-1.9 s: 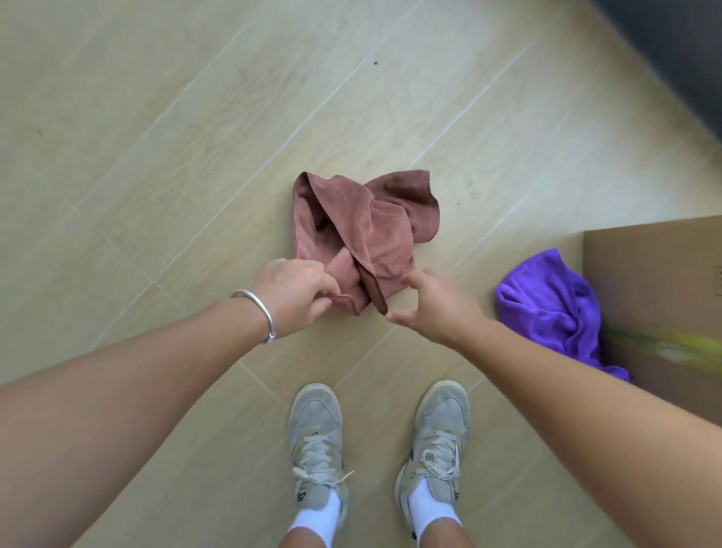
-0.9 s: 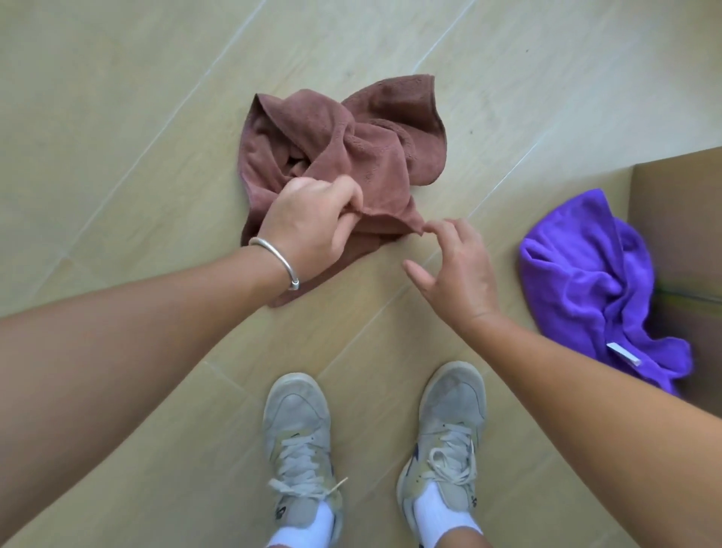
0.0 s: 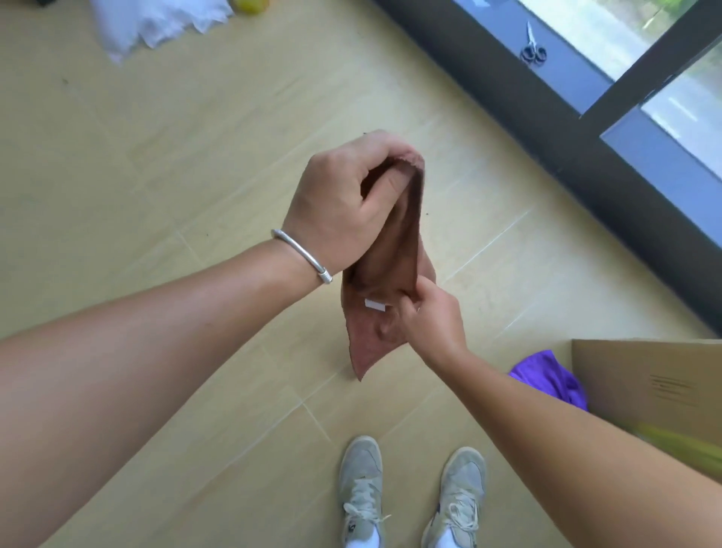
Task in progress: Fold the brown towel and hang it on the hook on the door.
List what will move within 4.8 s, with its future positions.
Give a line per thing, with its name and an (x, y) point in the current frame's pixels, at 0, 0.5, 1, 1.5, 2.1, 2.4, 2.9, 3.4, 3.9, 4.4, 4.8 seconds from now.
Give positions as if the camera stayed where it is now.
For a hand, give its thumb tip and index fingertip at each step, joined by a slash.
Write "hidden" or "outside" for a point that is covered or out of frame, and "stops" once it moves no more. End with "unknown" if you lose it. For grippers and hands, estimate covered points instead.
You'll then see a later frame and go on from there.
brown towel: (386, 271) (306, 139) (256, 111) (385, 402) (377, 459) (362, 429) (364, 392) (365, 389) (366, 391) (363, 389) (363, 383)
left hand: (401, 160)/(416, 160) outside outside (249, 522)/(268, 537) outside (287, 437)/(293, 438) (287, 355)/(290, 360) (305, 357)/(299, 347) (308, 370)/(304, 365) (294, 357)/(278, 342) (354, 483)/(351, 464)
right hand: (407, 299)/(404, 306) (451, 132)/(440, 141) outside (507, 433)/(496, 428) (471, 504)/(467, 508) (413, 391)/(410, 389) (385, 313)/(383, 312) (387, 371)/(382, 354) (392, 371)/(384, 342) (392, 371)/(385, 343) (421, 444)/(405, 428)

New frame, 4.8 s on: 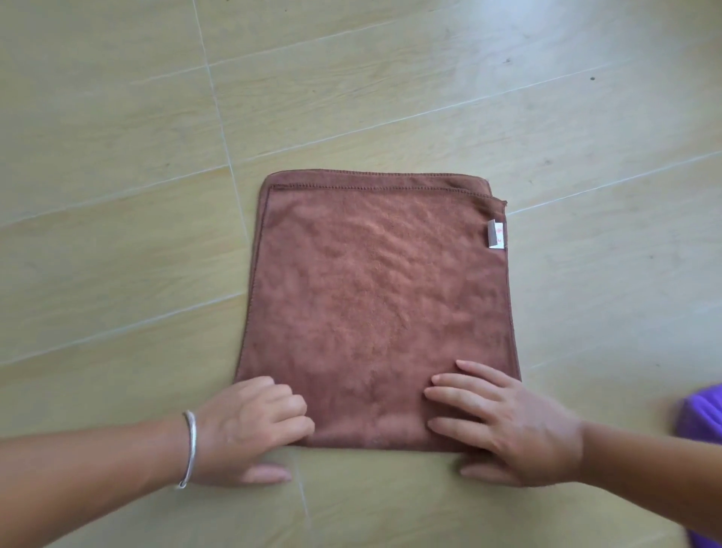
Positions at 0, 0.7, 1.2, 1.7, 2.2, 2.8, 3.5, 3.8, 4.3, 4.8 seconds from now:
brown towel: (378, 311) (378, 294) hidden hidden hidden hidden hidden hidden hidden hidden
left hand: (287, 481)/(298, 439) (219, 415)/(219, 409) unknown
right hand: (457, 464)/(433, 418) (510, 431)/(508, 421) unknown

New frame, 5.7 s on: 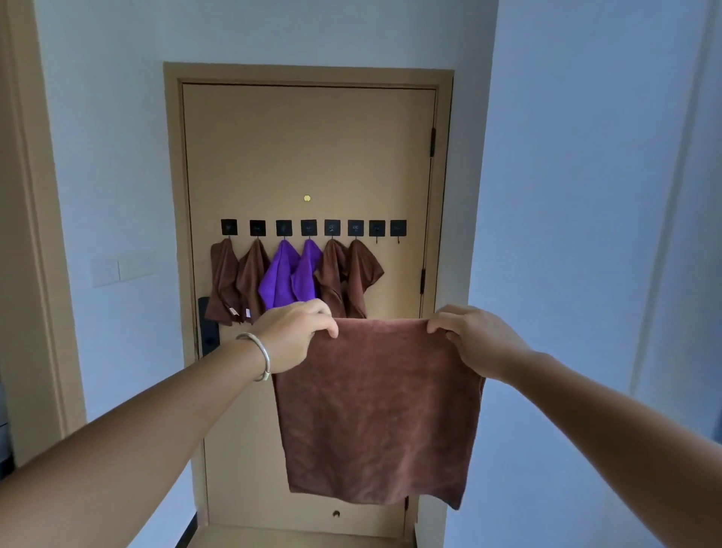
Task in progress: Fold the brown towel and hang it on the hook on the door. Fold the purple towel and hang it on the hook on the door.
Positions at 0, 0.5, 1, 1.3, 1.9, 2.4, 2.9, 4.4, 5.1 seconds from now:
brown towel: (378, 409) (371, 344) (384, 299) (379, 283) (374, 280) (376, 287) (374, 289) (367, 277) hidden
left hand: (303, 330)/(334, 335) (331, 289)/(356, 286) (369, 258)/(375, 257) (367, 244)/(377, 246) (365, 241)/(372, 240) (372, 250)/(376, 247) (368, 263)/(368, 258) (427, 299)/(435, 283) (492, 477)/(556, 472)
right hand: (452, 327)/(426, 330) (413, 286)/(391, 279) (405, 256)/(402, 253) (403, 243)/(396, 245) (388, 239)/(382, 236) (384, 252)/(381, 248) (380, 259)/(377, 259) (424, 307)/(439, 296) (474, 503)/(514, 503)

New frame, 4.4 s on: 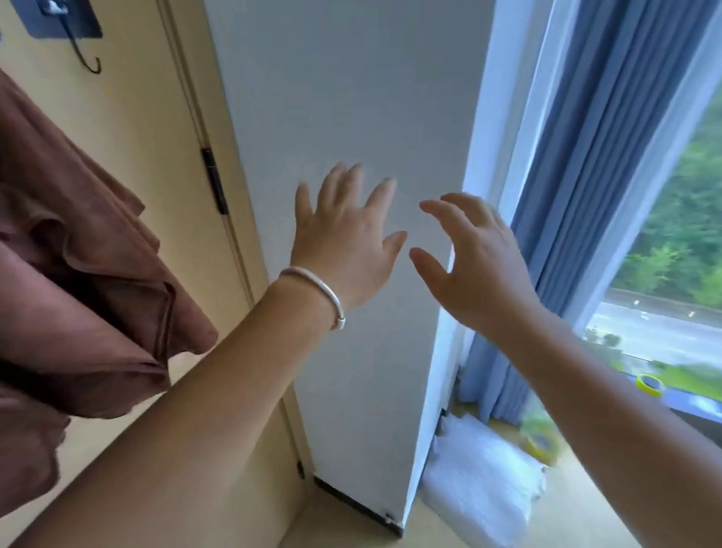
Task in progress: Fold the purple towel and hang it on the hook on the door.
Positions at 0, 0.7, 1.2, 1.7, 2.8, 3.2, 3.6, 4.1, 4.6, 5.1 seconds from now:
left hand: (402, 225)/(388, 171) outside unknown
right hand: (414, 248)/(426, 204) outside unknown

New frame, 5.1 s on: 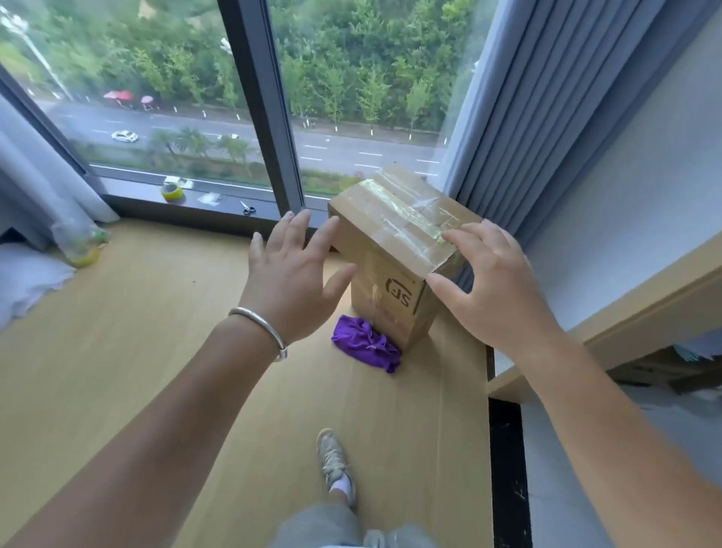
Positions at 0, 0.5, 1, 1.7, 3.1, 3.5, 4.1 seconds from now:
purple towel: (367, 343) (367, 343) (367, 343) (366, 350) (318, 334) (289, 334) (164, 319)
left hand: (350, 263)/(333, 216) (330, 305)/(323, 285) (354, 345)/(353, 336) (376, 345)/(379, 338) (295, 318)/(298, 321) (235, 320)/(240, 320) (86, 327)/(91, 323)
right hand: (432, 273)/(444, 229) (364, 307)/(365, 287) (374, 355)/(372, 343) (382, 354)/(390, 352) (348, 332)/(349, 333) (316, 314)/(307, 314) (217, 273)/(209, 281)

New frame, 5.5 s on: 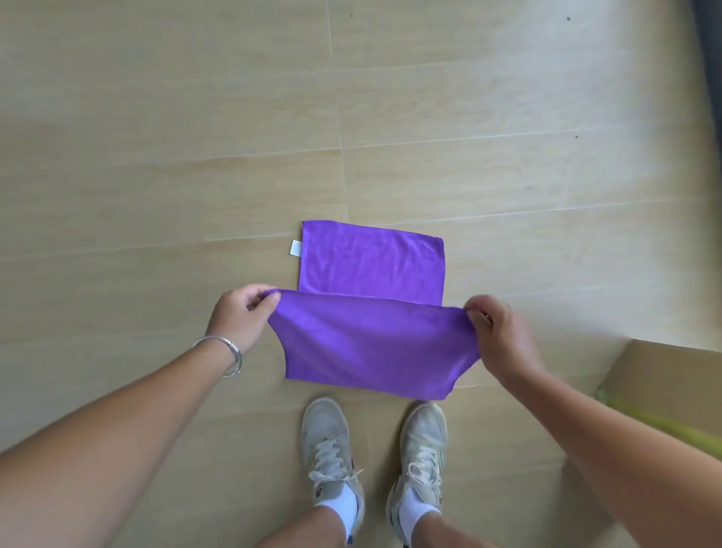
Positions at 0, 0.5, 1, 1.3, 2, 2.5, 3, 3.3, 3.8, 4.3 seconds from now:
purple towel: (370, 316) (368, 307) (369, 297) (369, 297) (365, 228) (337, 73) hidden hidden hidden hidden
left hand: (276, 297)/(282, 297) (313, 232)/(311, 226) (329, 286)/(340, 254) (336, 256)/(340, 227) (303, 287)/(306, 290) outside unknown
right hand: (475, 315)/(463, 317) (437, 233)/(436, 220) (417, 293)/(413, 267) (401, 254)/(398, 228) (430, 274)/(421, 268) outside unknown

